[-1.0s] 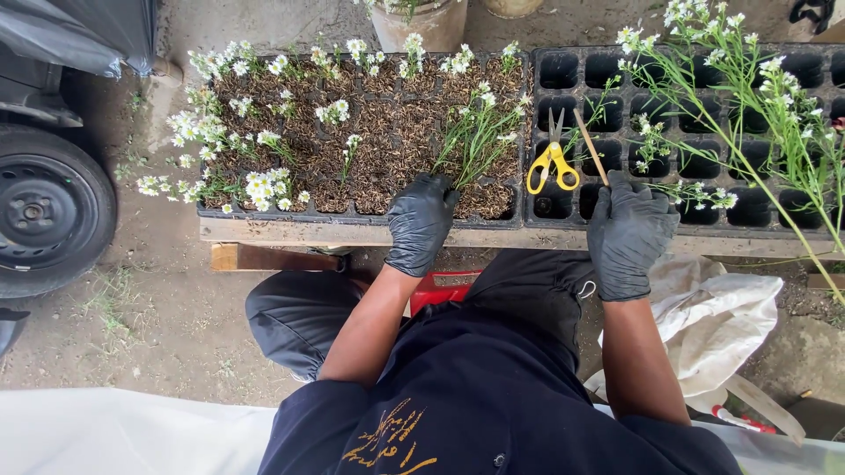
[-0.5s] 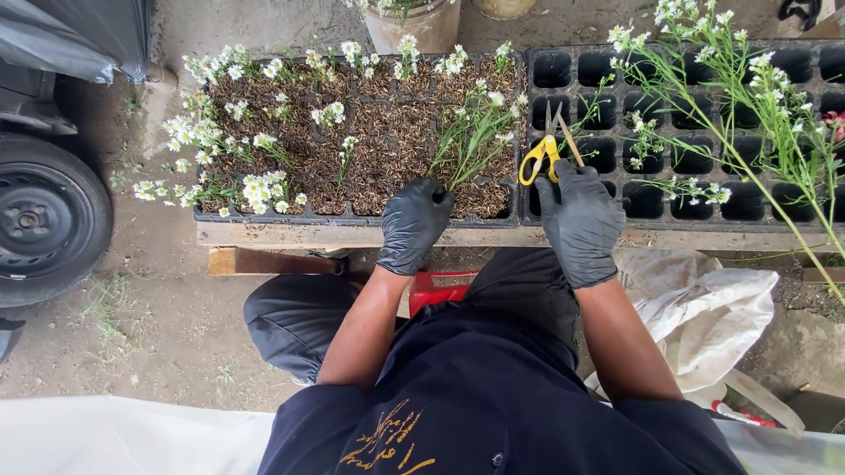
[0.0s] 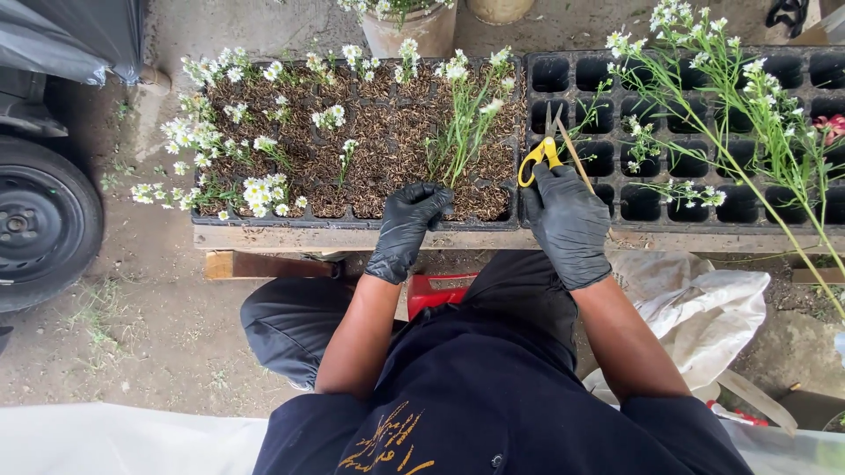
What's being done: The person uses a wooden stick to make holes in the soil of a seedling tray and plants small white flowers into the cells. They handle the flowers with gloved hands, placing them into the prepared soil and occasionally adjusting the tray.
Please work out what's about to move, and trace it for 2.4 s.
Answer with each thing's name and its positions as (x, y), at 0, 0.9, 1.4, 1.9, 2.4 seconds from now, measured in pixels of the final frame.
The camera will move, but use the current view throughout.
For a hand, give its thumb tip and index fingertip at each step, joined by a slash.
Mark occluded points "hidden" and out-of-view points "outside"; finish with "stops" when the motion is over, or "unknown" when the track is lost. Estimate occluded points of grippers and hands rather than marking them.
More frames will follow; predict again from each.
yellow-handled scissors: (547, 146) (560, 196) (557, 218) (504, 247) (502, 258)
leafy white flower sprig: (466, 127) (477, 132) (482, 141) stops
left hand: (452, 192)/(447, 195) (467, 192)/(460, 193) (458, 196)/(448, 192) (503, 243)/(500, 234) (498, 254)/(496, 247)
right hand: (527, 189)/(536, 164) (580, 215)/(585, 208) (571, 245)/(577, 235) (501, 288)/(513, 274) (516, 276)/(501, 260)

